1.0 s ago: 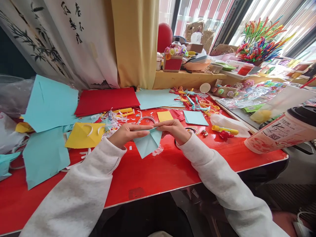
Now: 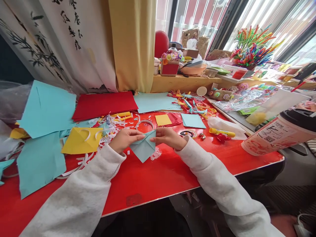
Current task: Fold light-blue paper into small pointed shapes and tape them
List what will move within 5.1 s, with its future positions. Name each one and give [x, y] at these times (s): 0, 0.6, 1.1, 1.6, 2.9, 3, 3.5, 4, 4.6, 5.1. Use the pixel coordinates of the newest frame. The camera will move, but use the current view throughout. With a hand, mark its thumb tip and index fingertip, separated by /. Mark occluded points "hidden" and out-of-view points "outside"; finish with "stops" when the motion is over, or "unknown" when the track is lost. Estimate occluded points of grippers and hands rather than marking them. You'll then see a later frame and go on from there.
light-blue folded origami paper: [144, 147] [145, 148] [143, 149] [143, 148] [143, 151] [143, 151] [142, 150] [146, 141] [153, 142] [149, 131]
left hand: [146, 137]/[146, 137] [147, 138]/[146, 139] [148, 138]/[147, 140] [149, 138]/[145, 140] [150, 144]/[147, 143] [151, 144]/[148, 143] [149, 143]/[146, 142] [145, 130]/[147, 132] [150, 139]/[150, 140] [142, 129]/[142, 129]
right hand: [150, 139]/[150, 137] [151, 135]/[151, 135] [151, 134]/[153, 136] [151, 135]/[153, 136] [151, 133]/[153, 138] [151, 132]/[154, 138] [149, 134]/[151, 136] [150, 133]/[150, 133] [152, 131]/[151, 132] [158, 122]/[148, 124]

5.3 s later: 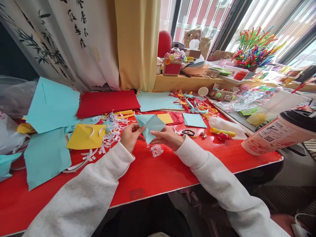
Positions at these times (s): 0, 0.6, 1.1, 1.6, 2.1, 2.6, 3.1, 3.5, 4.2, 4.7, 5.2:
light-blue folded origami paper: [150, 126] [150, 125] [148, 123] [150, 125] [151, 128] [153, 142] [153, 141] [155, 143] [156, 140] [145, 147] [142, 145]
left hand: [145, 125]/[144, 127] [148, 128]/[146, 132] [145, 126]/[143, 129] [142, 123]/[141, 124] [140, 123]/[139, 123] [148, 128]/[147, 127] [150, 131]/[148, 128] [153, 138]/[151, 139] [153, 135]/[149, 140] [151, 137]/[150, 136] [148, 135]/[146, 135]
right hand: [152, 132]/[148, 130] [149, 137]/[148, 137] [148, 139]/[148, 140] [151, 134]/[150, 134] [151, 132]/[148, 131] [152, 136]/[151, 137] [153, 131]/[152, 136] [154, 130]/[155, 133] [159, 126]/[162, 130] [153, 135]/[155, 136] [158, 135]/[152, 131]

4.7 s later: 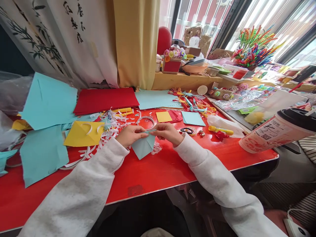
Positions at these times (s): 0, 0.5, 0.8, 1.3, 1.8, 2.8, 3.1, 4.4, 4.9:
light-blue folded origami paper: [144, 145] [140, 142] [139, 143] [137, 144] [143, 137] [149, 142] [149, 141] [151, 148] [148, 150]
left hand: [149, 134]/[149, 134] [146, 133]/[145, 133] [146, 134]/[146, 134] [148, 137]/[147, 138] [149, 132]/[147, 131] [149, 131]/[150, 136] [149, 132]/[147, 134] [149, 128]/[149, 129] [148, 131]/[147, 133]
right hand: [151, 132]/[153, 134] [156, 132]/[151, 129] [154, 135]/[152, 136] [151, 139]/[151, 140] [151, 132]/[148, 127] [150, 134]/[145, 125] [151, 133]/[144, 125] [147, 137]/[149, 143] [146, 137]/[146, 143]

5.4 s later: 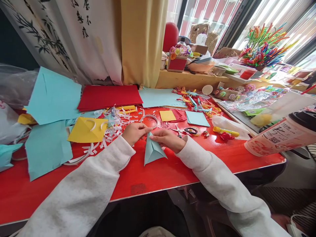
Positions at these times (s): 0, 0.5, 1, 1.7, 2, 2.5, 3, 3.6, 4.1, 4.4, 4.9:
light-blue folded origami paper: [153, 150] [153, 147] [153, 146] [149, 141] [150, 144] [153, 136] [155, 135] [153, 143] [152, 143] stops
left hand: [152, 129]/[149, 134] [153, 131]/[149, 132] [153, 128]/[149, 132] [147, 123]/[144, 127] [149, 126]/[146, 130] [154, 133]/[149, 134] [156, 133]/[155, 134] [154, 128]/[151, 130] [153, 127]/[148, 129] [153, 127]/[147, 129] [151, 125]/[146, 127]
right hand: [150, 137]/[149, 143] [151, 138]/[154, 142] [151, 142]/[154, 144] [152, 142]/[152, 147] [151, 139]/[151, 142] [155, 128]/[157, 133] [156, 129]/[159, 131] [151, 135]/[159, 138] [150, 141]/[153, 144] [152, 142]/[150, 143] [158, 148]/[151, 145]

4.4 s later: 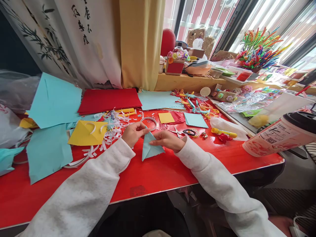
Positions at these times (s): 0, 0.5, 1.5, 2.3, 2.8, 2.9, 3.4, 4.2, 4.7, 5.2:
light-blue folded origami paper: [151, 146] [149, 144] [152, 147] [152, 144] [157, 131] [158, 131] [158, 128] [154, 126] stops
left hand: [151, 129]/[146, 132] [149, 128]/[145, 130] [149, 128]/[148, 132] [151, 128]/[150, 121] [151, 137]/[155, 135] [151, 139]/[155, 135] [153, 139]/[154, 137] [152, 136]/[152, 136] [152, 131]/[150, 131] [151, 131]/[148, 130]
right hand: [151, 144]/[149, 145] [157, 150]/[150, 147] [151, 143]/[158, 144] [152, 138]/[153, 139] [158, 126]/[155, 125] [157, 128]/[155, 125] [158, 129]/[154, 125] [157, 138]/[151, 131] [154, 138]/[151, 133] [153, 137]/[151, 134]

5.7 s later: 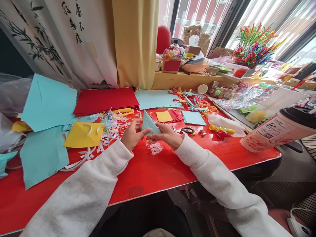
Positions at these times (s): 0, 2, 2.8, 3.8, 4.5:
light-blue folded origami paper: [150, 125] [150, 137] [145, 132] [146, 137] [151, 123]
left hand: [150, 130]/[146, 126] [149, 130]/[152, 125] [146, 124]/[144, 121] [150, 131]/[149, 127] [146, 125]/[142, 126]
right hand: [149, 137]/[148, 129] [151, 131]/[149, 133] [150, 133]/[150, 132] [150, 130]/[150, 134] [173, 109]/[157, 119]

